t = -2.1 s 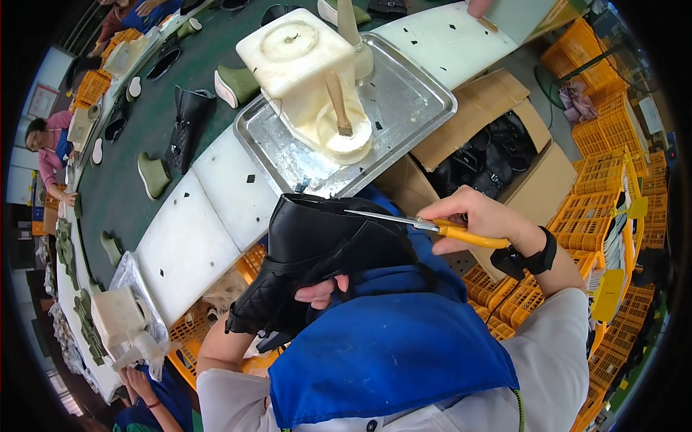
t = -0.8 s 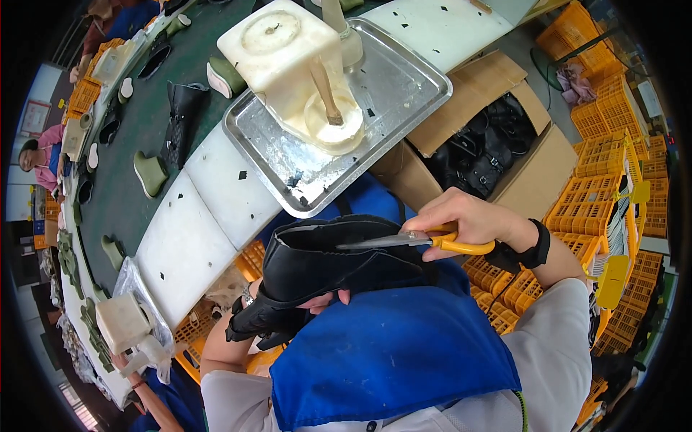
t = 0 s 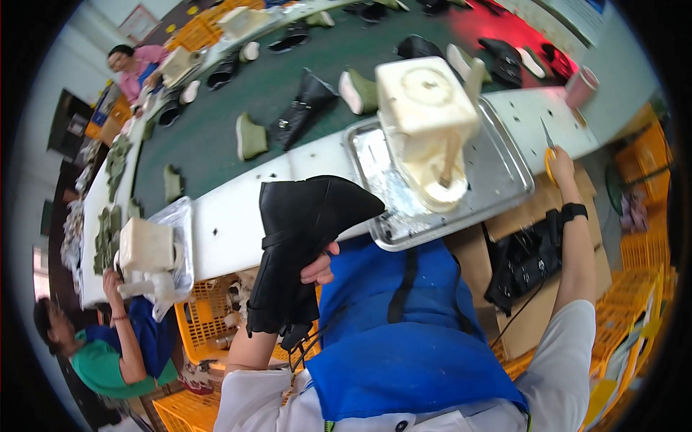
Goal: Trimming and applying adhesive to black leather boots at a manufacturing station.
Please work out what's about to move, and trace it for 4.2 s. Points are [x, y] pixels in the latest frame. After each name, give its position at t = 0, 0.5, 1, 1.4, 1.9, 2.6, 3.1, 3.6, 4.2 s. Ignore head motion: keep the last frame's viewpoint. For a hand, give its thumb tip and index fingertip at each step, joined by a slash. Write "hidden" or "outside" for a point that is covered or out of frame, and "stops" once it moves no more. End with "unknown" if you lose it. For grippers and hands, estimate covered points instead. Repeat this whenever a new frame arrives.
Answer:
black leather boot upper: [297, 240] [295, 217] [335, 219] [329, 199] [304, 202] [329, 233] [363, 238] [354, 238] [340, 231]
wooden glue brush: [450, 164] [450, 164] [450, 164] [450, 164] [450, 164] [473, 167] [475, 139] [443, 153] [453, 152]
left hand: [307, 226]/[333, 252] [272, 219]/[275, 215] [331, 242]/[316, 214] [353, 251]/[312, 206] [317, 251]/[282, 200] [313, 278]/[321, 222] [330, 275]/[358, 237] [311, 273]/[336, 217] [296, 274]/[313, 222]
right hand: [552, 157]/[556, 146] [544, 138]/[546, 131] [357, 239]/[362, 233] [322, 259]/[323, 245] [463, 166]/[468, 154] [468, 163]/[472, 163] [493, 127]/[474, 134] [425, 163]/[422, 159] [438, 156]/[435, 156]

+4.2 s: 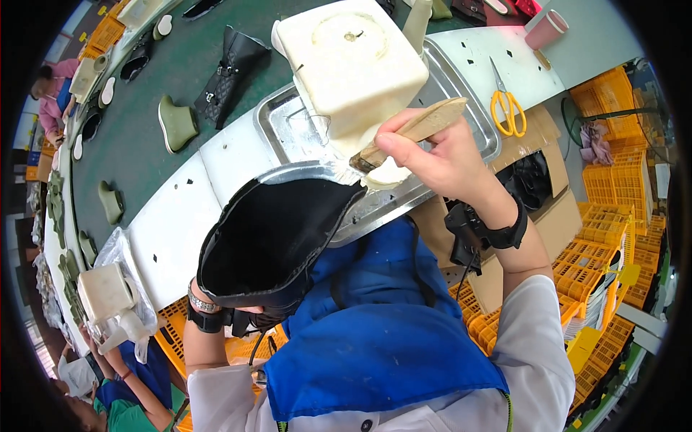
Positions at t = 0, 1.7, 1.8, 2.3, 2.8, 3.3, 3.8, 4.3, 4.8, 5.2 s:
black leather boot upper: [276, 240] [269, 211] [267, 206] [263, 207] [235, 193] [227, 186] [245, 194] [219, 228] [309, 259] [312, 259]
wooden glue brush: [405, 135] [359, 155] [370, 140] [359, 144] [334, 206] [327, 211] [338, 192] [400, 154] [395, 128] [315, 203]
left hand: [242, 306]/[243, 235] [270, 256]/[241, 201] [274, 249]/[236, 195] [270, 251]/[238, 199] [248, 231]/[206, 191] [235, 218]/[205, 190] [253, 236]/[223, 197] [189, 285]/[212, 209] [251, 282]/[304, 250] unknown
right hand: [383, 142]/[378, 139] [339, 152]/[344, 151] [347, 138]/[350, 141] [334, 140]/[337, 141] [313, 201]/[319, 199] [313, 208]/[316, 209] [325, 175]/[328, 171] [390, 155]/[397, 151] [400, 111]/[388, 118] [303, 218]/[293, 206]

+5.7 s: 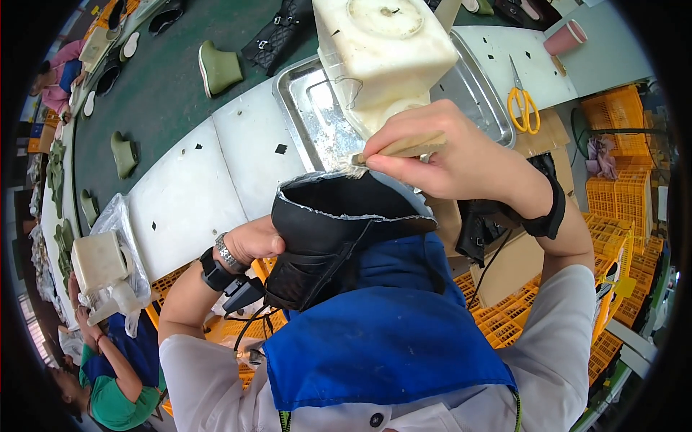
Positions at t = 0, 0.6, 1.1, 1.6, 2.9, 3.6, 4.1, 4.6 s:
black leather boot upper: [331, 228] [333, 229] [280, 154] [239, 118] [185, 85] stops
black leather boot upper: [487, 227] [487, 227] [487, 227] hidden hidden [458, 218] [465, 226] [473, 202]
wooden glue brush: [395, 150] [386, 138] [502, 79] [361, 233] [421, 107] stops
right hand: [376, 166]/[378, 158] [355, 160]/[350, 153] [494, 71]/[469, 69] [339, 230]/[328, 223] [403, 129]/[412, 128] [472, 215]/[472, 225] [476, 226]/[478, 223] [487, 257]/[506, 241]

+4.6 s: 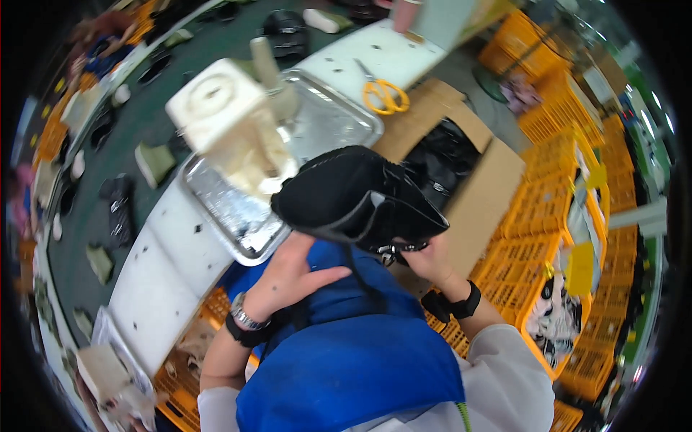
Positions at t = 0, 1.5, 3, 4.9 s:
black leather boot upper: [357, 202] [195, 256] [270, 292] [286, 300]
yellow-handled scissors: [379, 91] [379, 91] [382, 219] [363, 291]
left hand: [343, 269]/[336, 231] [237, 294]/[159, 262] [255, 317]/[258, 274] [260, 330]/[256, 276]
right hand: [393, 241]/[401, 217] [218, 262]/[212, 259] [387, 256]/[365, 222] [360, 316]/[352, 300]

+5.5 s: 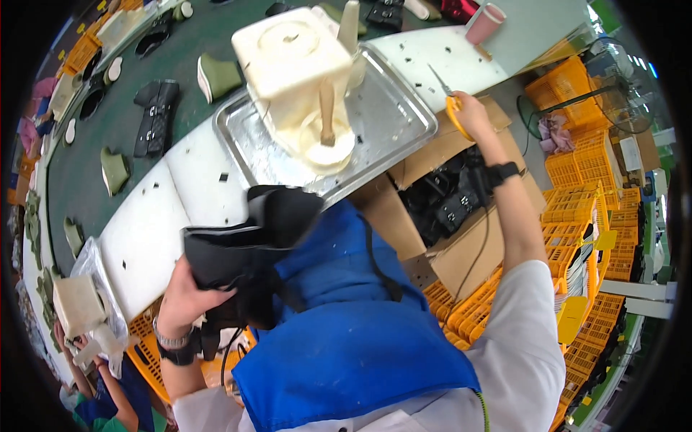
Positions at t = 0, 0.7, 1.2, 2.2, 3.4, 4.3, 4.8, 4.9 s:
black leather boot upper: [249, 251] [194, 178] [209, 224] [208, 216] [171, 225] [217, 234] [260, 229] [264, 226]
yellow-handled scissors: [451, 100] [438, 88] stops
wooden glue brush: [327, 113] [327, 113] [327, 113] [327, 113] [342, 110] [369, 110] [335, 85] [316, 83]
left hand: [230, 293]/[220, 244] [204, 247]/[175, 215] [236, 253]/[217, 234] [242, 278]/[178, 235] [184, 276]/[172, 242] [205, 302]/[205, 254] [227, 293]/[252, 250] [226, 290]/[256, 246]
right hand: [448, 105]/[454, 92] [319, 173]/[316, 157] [235, 261]/[236, 229] [220, 295]/[232, 277] [317, 122]/[330, 103] [361, 105]/[368, 105] [370, 66]/[347, 91] [348, 74]/[327, 94]

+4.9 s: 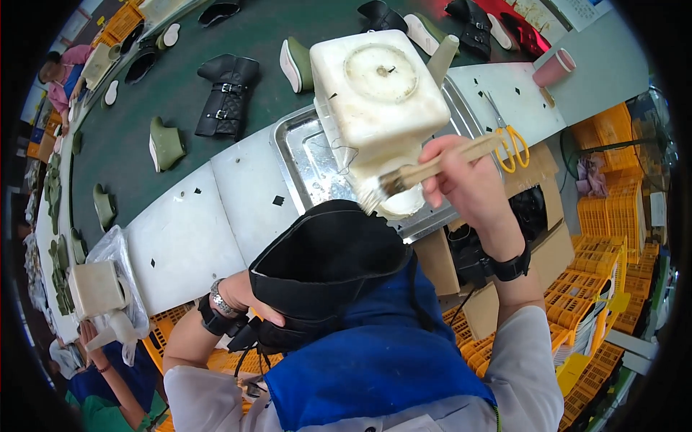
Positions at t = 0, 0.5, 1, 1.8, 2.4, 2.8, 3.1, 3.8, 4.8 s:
black leather boot upper: [322, 270] [308, 271] [305, 271] [315, 276] [302, 248] [307, 253] [285, 228] [272, 224] [242, 208]
wooden glue brush: [430, 168] [416, 191] [403, 186] [389, 152] [399, 172] [385, 156] [380, 195] [365, 190] [351, 226]
left hand: [276, 330]/[310, 286] [281, 328]/[315, 276] [256, 320]/[265, 240] [289, 327]/[277, 264] [291, 295]/[269, 245] [294, 298]/[274, 254] [274, 269]/[260, 243] [267, 265]/[257, 241] [242, 245]/[243, 255]
right hand: [450, 142]/[422, 159] [400, 196]/[396, 192] [380, 189]/[383, 187] [371, 157]/[375, 166] [382, 170]/[380, 172] [364, 163]/[363, 160] [352, 201]/[356, 200] [339, 202]/[344, 199] [329, 239]/[333, 242]

